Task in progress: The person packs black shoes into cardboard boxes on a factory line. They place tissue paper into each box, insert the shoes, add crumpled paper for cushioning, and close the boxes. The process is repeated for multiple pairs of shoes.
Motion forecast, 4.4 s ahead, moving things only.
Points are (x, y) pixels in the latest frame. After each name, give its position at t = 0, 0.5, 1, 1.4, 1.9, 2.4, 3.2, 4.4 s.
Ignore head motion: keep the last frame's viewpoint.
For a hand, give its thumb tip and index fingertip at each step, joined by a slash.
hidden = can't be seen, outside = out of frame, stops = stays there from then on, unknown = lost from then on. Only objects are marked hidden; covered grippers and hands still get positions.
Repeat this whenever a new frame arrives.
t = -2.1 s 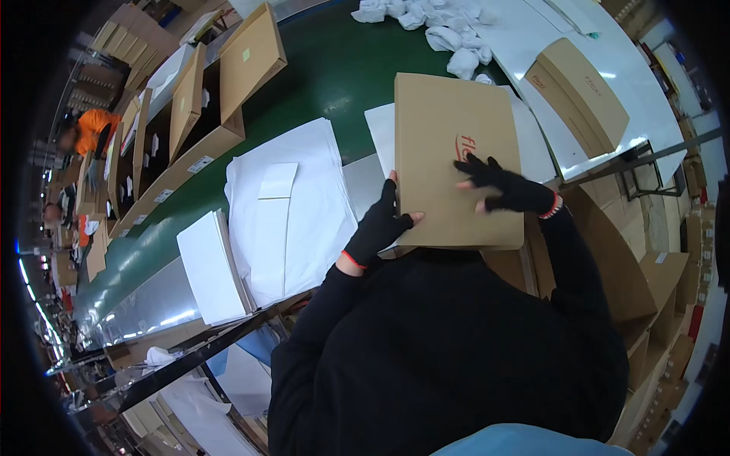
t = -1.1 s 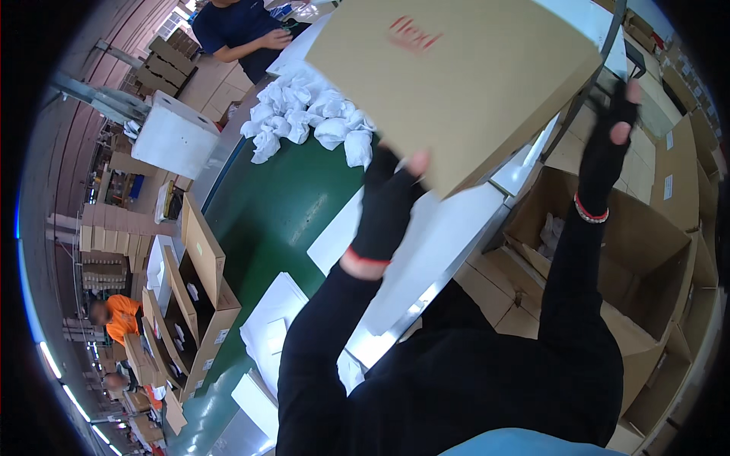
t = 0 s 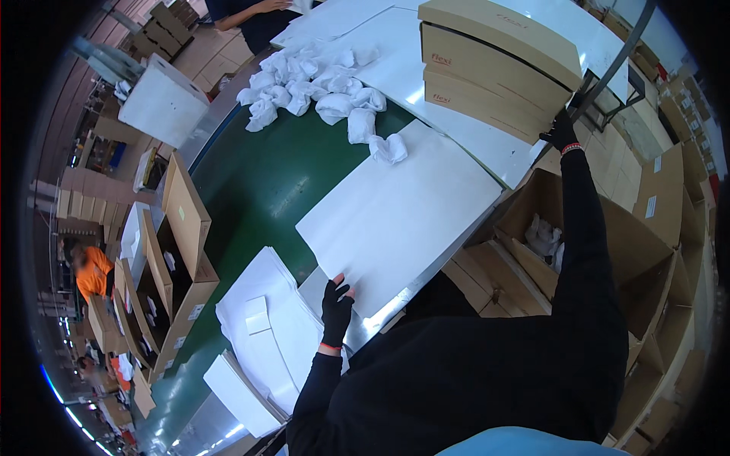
closed brown flexi shoebox: (500, 51) (487, 41) (491, 44) (499, 64) (505, 65) (502, 70) stops
closed brown flexi shoebox: (485, 103) (487, 106) (481, 117) stops
brown shoebox with hinged lid and green sticker: (192, 251) (192, 251) (192, 251) (192, 251) (192, 251) (190, 263) (278, 290) (320, 282)
black ankle boot: hidden hidden hidden hidden hidden hidden (298, 254) (237, 347)
black ankle boot: hidden hidden hidden hidden hidden hidden (266, 284) (189, 322)
left hand: (352, 292)/(340, 276) (344, 296)/(336, 283) (338, 291)/(338, 281) (343, 292)/(343, 283) (345, 293)/(345, 285) (200, 295)/(188, 285) (320, 316)/(316, 299) (218, 389)/(198, 364)
right hand: (540, 119)/(550, 103) (534, 148)/(542, 131) (503, 67)/(501, 38) (549, 107)/(543, 69) (449, 51)/(439, 20) (403, 207)/(392, 189) (334, 346)/(321, 346) (373, 322)/(355, 315)

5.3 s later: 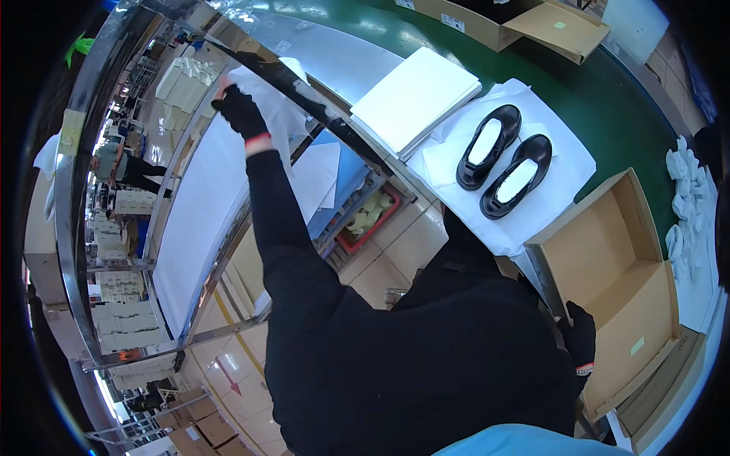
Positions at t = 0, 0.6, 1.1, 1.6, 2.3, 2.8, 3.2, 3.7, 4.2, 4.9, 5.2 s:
brown shoebox with hinged lid and green sticker: (605, 274) (631, 284) stops
long translucent tissue paper sheet: (217, 182) (211, 84) (637, 239) (629, 306) (683, 200) (661, 267) (617, 272) (610, 266) (612, 266) (610, 277) (610, 280)
left hand: (225, 83)/(238, 87) (395, 21)/outside (613, 205)/(646, 117) (619, 182)/(646, 121) (576, 22)/(578, 16) (531, 155)/(544, 149) (565, 211)/(564, 194) (557, 242)/(554, 223) (554, 246)/(558, 235) (556, 260)/(576, 232) (555, 254)/(575, 225)
right hand: (560, 319)/(570, 301) (609, 332)/(635, 269) (666, 280)/(658, 266) (655, 348)/(669, 306) (700, 341)/(700, 344) (647, 418)/(656, 418) (625, 442)/(642, 438) (602, 377)/(608, 376) (622, 175)/(629, 178) (588, 281)/(622, 242) (579, 294)/(603, 259)

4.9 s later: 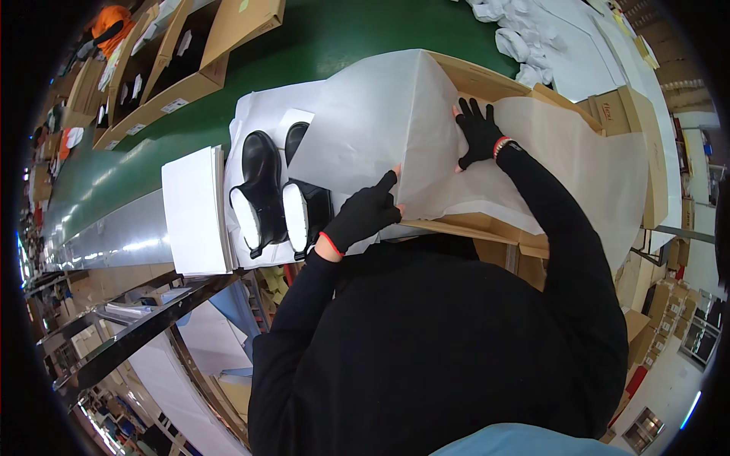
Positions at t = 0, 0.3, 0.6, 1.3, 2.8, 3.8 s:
black ankle boot: (306, 194) (306, 194) (306, 194) (306, 194) (306, 194) (391, 246)
long translucent tissue paper sheet: (473, 154) (475, 155) (486, 161) (497, 164) (504, 168) (524, 170)
left hand: (403, 212)/(398, 166) (399, 207)/(389, 164) (400, 205)/(393, 168) (396, 202)/(393, 170) (312, 212)/(283, 177) (323, 205)/(347, 193)
right hand: (463, 168)/(458, 105) (466, 185)/(456, 137) (505, 171)/(500, 154) (546, 230)/(545, 219) (520, 220)/(547, 159) (409, 257)/(387, 208)

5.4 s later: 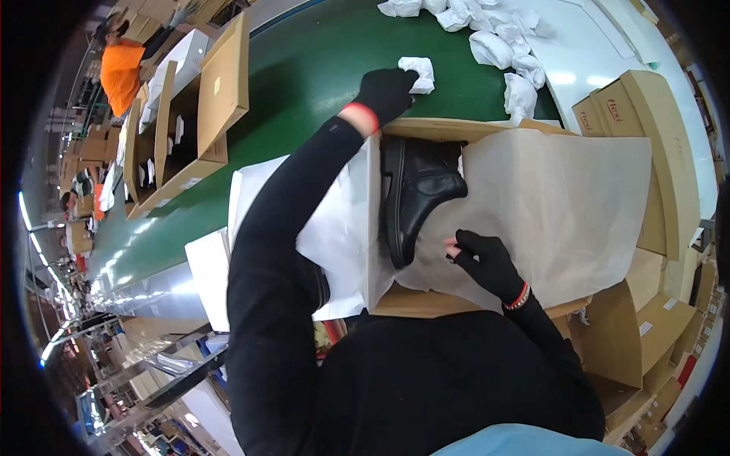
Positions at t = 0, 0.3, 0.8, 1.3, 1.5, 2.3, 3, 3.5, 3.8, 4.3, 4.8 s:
black ankle boot: (416, 192) (416, 192) (416, 192) (416, 192) (407, 191) (400, 192) hidden hidden hidden hidden hidden
long translucent tissue paper sheet: (513, 217) (513, 217) (513, 217) (513, 217) (513, 217) (513, 217) (480, 224) (537, 225) stops
crumpled white paper wad: (417, 75) (438, 65) (416, 308) (406, 292) (405, 285) (398, 281) hidden hidden hidden hidden hidden
white rectangular divider sheet: (209, 277) (209, 277) (209, 277) (209, 277) (209, 277) (209, 277) (209, 277) (228, 268) (224, 275) (203, 287) (426, 233)
left hand: (410, 103)/(408, 88) (427, 73)/(425, 58) (402, 332)/(397, 292) (387, 295)/(399, 276) (385, 287)/(398, 265) (298, 245)/(304, 220) (449, 334)/(464, 316) (220, 270)/(198, 275) (214, 288)/(197, 295) (181, 300)/(170, 301) (389, 238)/(370, 201)
right hand: (452, 253)/(452, 241) (457, 253)/(462, 216) (419, 318)/(431, 270) (444, 296)/(441, 255) (437, 240)/(411, 211) (423, 224)/(409, 195) (486, 226)/(476, 174) (487, 273)/(482, 234) (480, 270)/(474, 237) (484, 269)/(481, 236) (519, 271)/(537, 231)

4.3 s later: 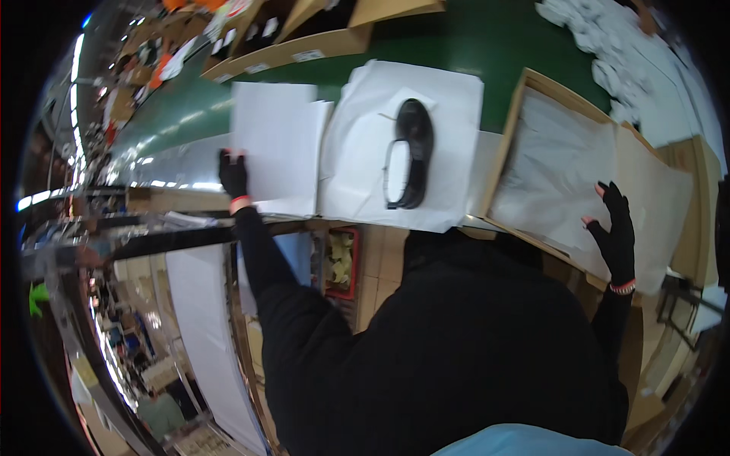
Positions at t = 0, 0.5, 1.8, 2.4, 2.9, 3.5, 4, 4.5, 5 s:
black ankle boot: (408, 154) (408, 154) (537, 168) (568, 212) (554, 223) stops
long translucent tissue paper sheet: (593, 188) (593, 188) (593, 188) (593, 188) (593, 188) (593, 188) (593, 188) (593, 188) (600, 224)
white rectangular divider sheet: (275, 148) (563, 165) (593, 139) stops
crumpled white paper wad: hidden hidden hidden hidden (631, 118) (634, 144) (646, 204) (639, 160) (628, 156)
left hand: (241, 152)/(226, 148) (533, 155)/(533, 117) (552, 167)/(538, 129) (572, 200)/(584, 166) (518, 192)/(530, 177) (571, 155)/(565, 129) (564, 165)/(549, 106) (579, 153)/(582, 120) (593, 152)/(599, 135)
right hand: (590, 219)/(600, 186) (601, 245)/(624, 216) (616, 241)/(628, 236) (636, 233)/(645, 230) (612, 131)/(619, 114) (578, 165)/(580, 121) (589, 191)/(590, 150) (638, 201)/(651, 187) (624, 241)/(632, 242)

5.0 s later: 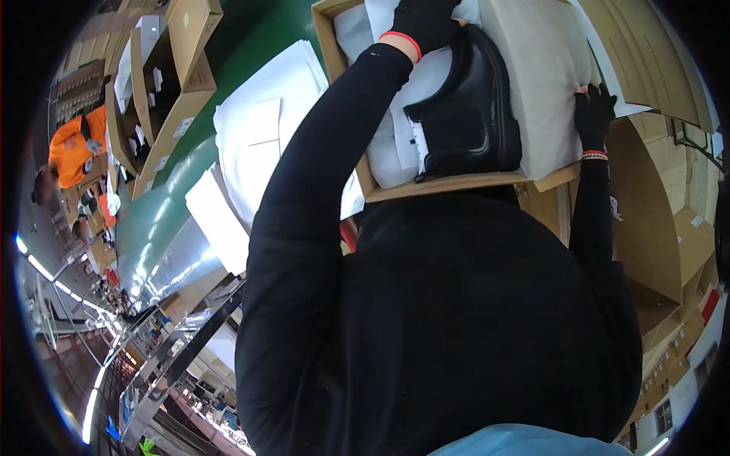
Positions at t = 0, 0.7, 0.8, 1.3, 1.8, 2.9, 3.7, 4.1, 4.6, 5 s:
brown shoebox with hinged lid and green sticker: (433, 97) (433, 97) (433, 97) (433, 97) (436, 79) (433, 73) hidden hidden hidden hidden
long translucent tissue paper sheet: (536, 85) (452, 67) (404, 85) (393, 91) (434, 84) hidden hidden hidden hidden hidden
left hand: (458, 22)/outside (337, 180)/(297, 139) (349, 167)/(337, 129) (381, 197)/(380, 178) (376, 185)/(376, 185) (367, 152)/(343, 104) unknown
right hand: (577, 89)/(589, 86) (425, 103)/(416, 77) (374, 95)/(367, 43) (427, 147)/(405, 88) (358, 57)/(343, 23) (531, 113)/(533, 93) unknown

